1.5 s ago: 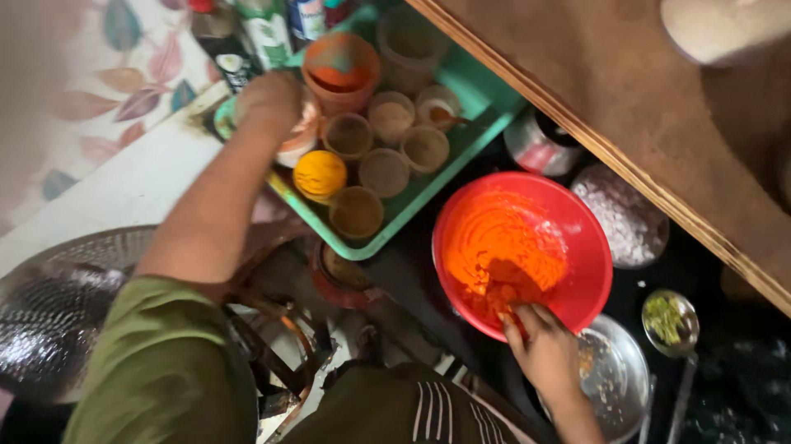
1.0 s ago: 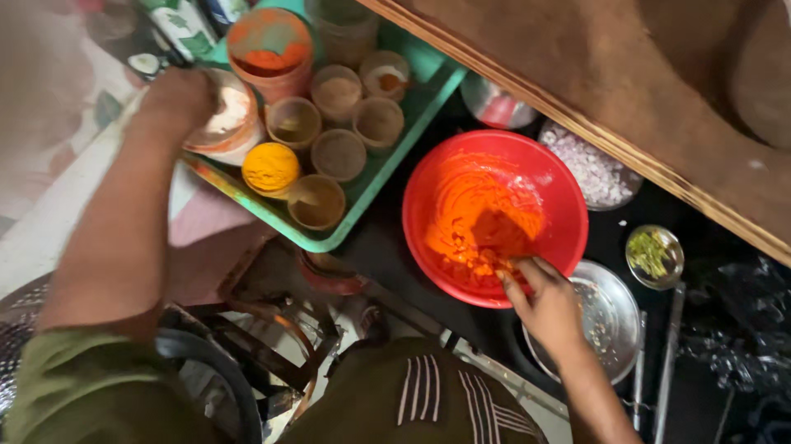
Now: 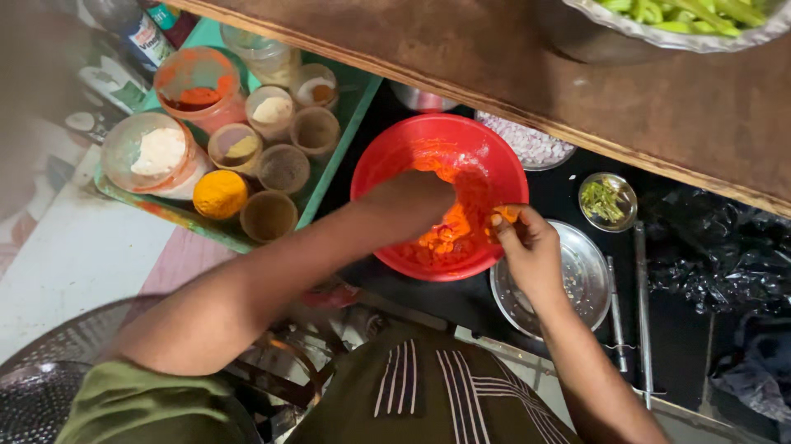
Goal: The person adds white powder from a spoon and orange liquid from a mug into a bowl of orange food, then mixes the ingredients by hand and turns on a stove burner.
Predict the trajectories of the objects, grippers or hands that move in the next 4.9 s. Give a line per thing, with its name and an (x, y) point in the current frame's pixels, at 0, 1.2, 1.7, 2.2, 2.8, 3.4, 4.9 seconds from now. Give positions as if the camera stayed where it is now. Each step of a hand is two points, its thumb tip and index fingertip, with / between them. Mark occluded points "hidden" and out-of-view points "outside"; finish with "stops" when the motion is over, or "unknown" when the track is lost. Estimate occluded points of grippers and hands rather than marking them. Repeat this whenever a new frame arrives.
red plastic bowl of orange food: (440, 196) (440, 196) (440, 196) (440, 196) (444, 245) outside outside
left hand: (433, 215)/(428, 211) (401, 183)/(392, 176) (250, 213)/(258, 201) (323, 221)/(311, 218) (401, 314)/(395, 299) outside outside
right hand: (497, 219)/(494, 214) (487, 220)/(484, 215) (489, 220)/(485, 215) (479, 221)/(481, 214) (462, 300)/(457, 251) outside outside

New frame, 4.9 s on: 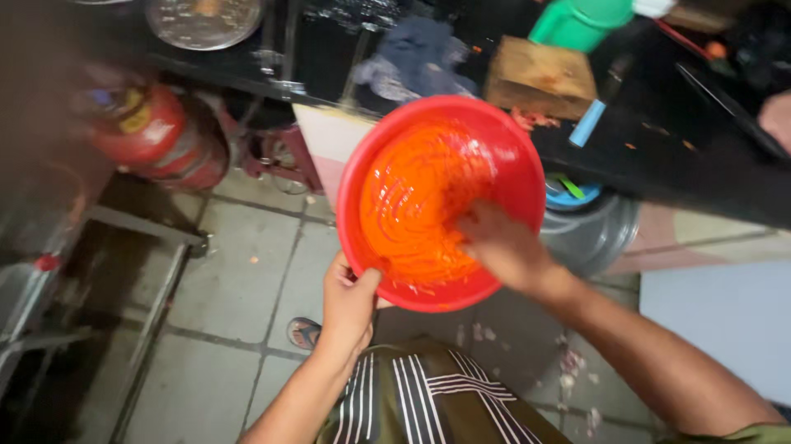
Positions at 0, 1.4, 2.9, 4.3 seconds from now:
red plastic bowl of orange food: (440, 203) (662, 104) (697, 105) (692, 116)
left hand: (379, 270)/(378, 251) (571, 160)/(573, 141) (604, 160)/(607, 143) (594, 174)/(596, 158)
right hand: (462, 254)/(454, 230) (613, 176)/(618, 140) (643, 107)/(633, 91) (632, 112)/(634, 96)

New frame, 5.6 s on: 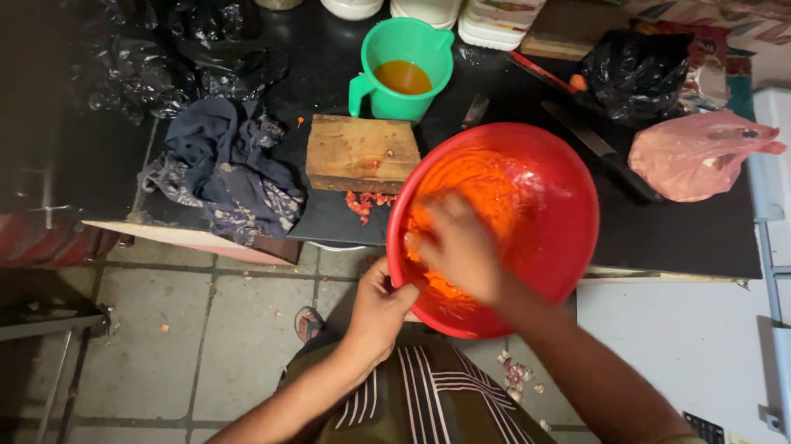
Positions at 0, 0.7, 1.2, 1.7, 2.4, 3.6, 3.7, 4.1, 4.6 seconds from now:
red plastic bowl of orange food: (493, 231) (485, 240) (461, 219) (448, 231) (448, 222) (349, 252) (315, 267) (207, 364) outside
left hand: (415, 287)/(416, 266) (406, 287)/(409, 266) (389, 268)/(392, 260) (380, 277)/(384, 267) (370, 282)/(376, 271) (321, 329)/(321, 310) (309, 358)/(308, 337) outside/(224, 427) outside
right hand: (422, 230)/(431, 197) (421, 259)/(414, 236) (395, 260)/(386, 229) (420, 293)/(418, 260) (452, 281)/(447, 241) (336, 305)/(307, 286) (305, 303)/(288, 284) (204, 390)/(182, 381) outside

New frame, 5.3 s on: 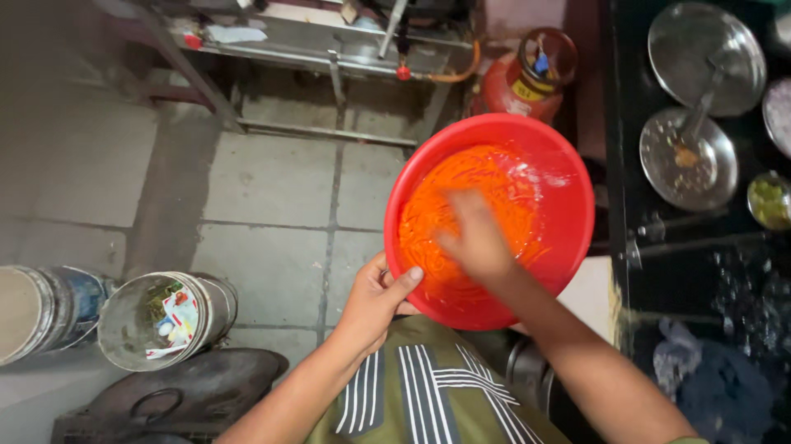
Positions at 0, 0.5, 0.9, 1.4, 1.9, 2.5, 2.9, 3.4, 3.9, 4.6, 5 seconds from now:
red plastic bowl of orange food: (489, 222) (466, 155) (429, 114) (436, 125) (470, 137) (490, 157) (485, 157) (483, 153) (483, 157) (496, 159) (493, 158)
left hand: (417, 269)/(420, 253) (401, 213)/(403, 201) (359, 163)/(360, 151) (364, 152)/(375, 144) (390, 170)/(397, 164) (408, 180)/(414, 175) (402, 179)/(410, 175) (404, 180)/(410, 176) (403, 180)/(411, 175) (411, 178)/(418, 175) (409, 177)/(417, 173)
right hand: (438, 232)/(442, 190) (400, 217)/(389, 176) (411, 192)/(417, 149) (398, 145)/(390, 121) (431, 200)/(422, 173) (452, 174)/(448, 124) (480, 180)/(487, 157) (492, 191)/(499, 173) (544, 186)/(541, 162) (445, 231)/(443, 210) (494, 237)/(484, 223)

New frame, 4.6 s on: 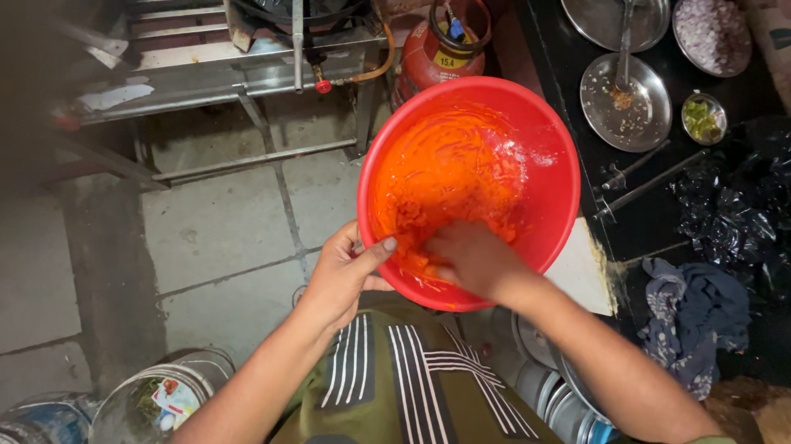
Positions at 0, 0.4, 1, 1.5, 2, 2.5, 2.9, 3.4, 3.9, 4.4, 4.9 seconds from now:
red plastic bowl of orange food: (468, 194) (466, 193) (469, 188) (479, 193) (488, 203) (494, 203) (502, 210) (492, 206) (497, 207) (493, 201) (495, 196)
left hand: (389, 241)/(393, 230) (387, 240)/(391, 228) (392, 234)/(397, 222) (397, 237)/(402, 227) (401, 243)/(407, 231) (406, 242)/(411, 233) (418, 250)/(423, 237) (417, 251)/(417, 242) (421, 250)/(424, 236) (413, 248)/(416, 237) (413, 250)/(420, 234)
right hand: (437, 271)/(427, 249) (485, 258)/(470, 246) (438, 257)/(417, 238) (474, 264)/(460, 222) (466, 282)/(446, 248) (444, 272)/(429, 247) (429, 236)/(421, 199) (466, 274)/(478, 219) (452, 255)/(442, 227) (458, 255)/(447, 229) (436, 236)/(429, 206)

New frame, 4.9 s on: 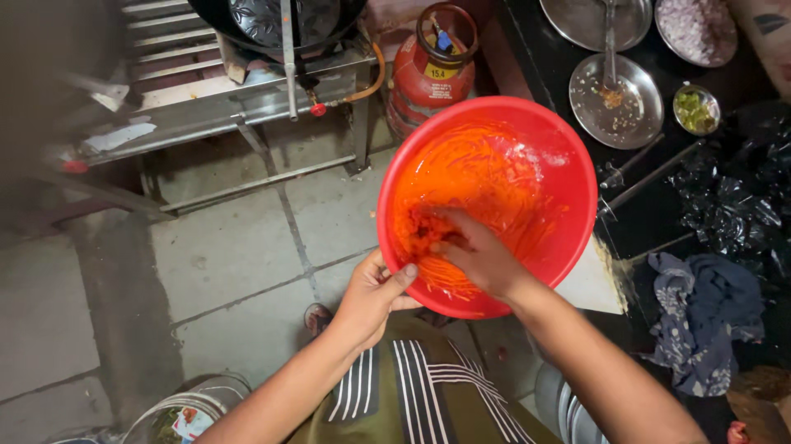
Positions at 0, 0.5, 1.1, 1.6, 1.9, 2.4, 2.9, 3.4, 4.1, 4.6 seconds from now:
red plastic bowl of orange food: (487, 207) (485, 217) (482, 211) (476, 221) (466, 218) (467, 227) (500, 246) (629, 250) (720, 237) (722, 233)
left hand: (411, 267)/(417, 251) (419, 275)/(424, 260) (418, 278)/(421, 257) (415, 283)/(416, 267) (404, 278)/(406, 260) (396, 286)/(402, 275) (427, 302)/(432, 282) (547, 274)/(549, 264) (647, 242)/(647, 242) (576, 243)/(569, 248)
right hand: (434, 250)/(424, 221) (424, 272)/(418, 231) (425, 239)/(426, 197) (422, 271)/(414, 241) (454, 273)/(456, 241) (473, 254)/(469, 220) (433, 234)/(439, 211) (559, 286)/(566, 242) (743, 274)/(744, 259) (708, 231)/(700, 210)

